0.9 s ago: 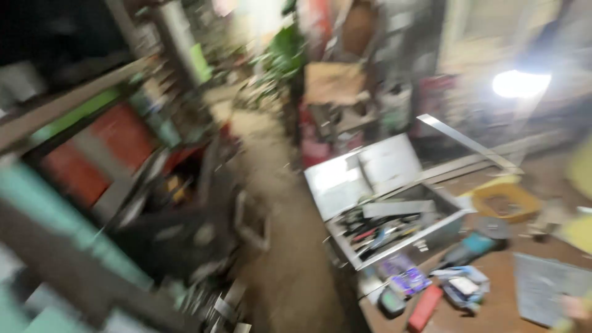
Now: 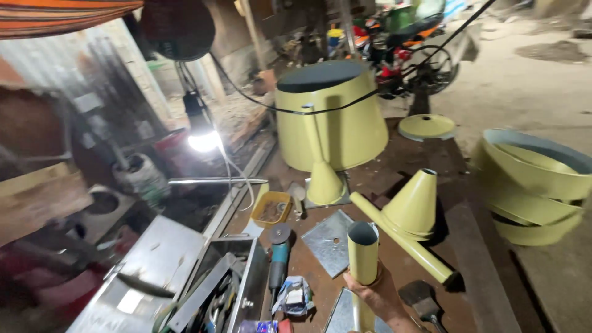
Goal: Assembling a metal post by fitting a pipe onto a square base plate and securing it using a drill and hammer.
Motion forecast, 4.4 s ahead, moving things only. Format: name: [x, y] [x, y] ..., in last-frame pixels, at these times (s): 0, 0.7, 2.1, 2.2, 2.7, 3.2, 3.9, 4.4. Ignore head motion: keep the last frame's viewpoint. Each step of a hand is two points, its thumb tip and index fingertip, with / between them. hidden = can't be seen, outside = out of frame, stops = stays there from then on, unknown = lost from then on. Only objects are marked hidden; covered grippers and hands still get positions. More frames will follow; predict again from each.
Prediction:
long yellow tapered pipe: hidden [381, 269] [397, 285] [413, 289] [351, 276] [383, 284] [388, 292] [384, 296]
square metal base plate: [344, 316] [344, 316] [344, 316] [344, 316] [372, 332] outside outside outside
right hand: [345, 277]/[353, 267] outside outside outside outside outside outside outside

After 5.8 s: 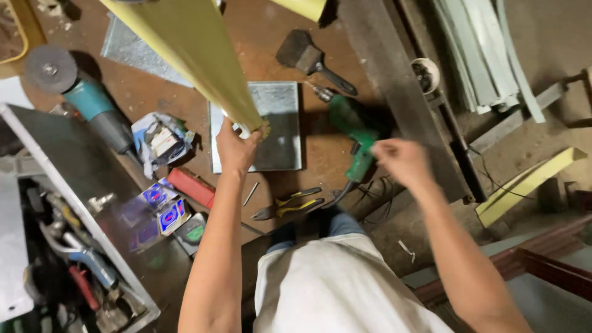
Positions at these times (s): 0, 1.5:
long yellow tapered pipe: [194, 56] [208, 106]
left hand: [262, 128]/[238, 109] [251, 159]/[248, 155]
right hand: [387, 139]/[391, 141] [381, 177]/[384, 169]

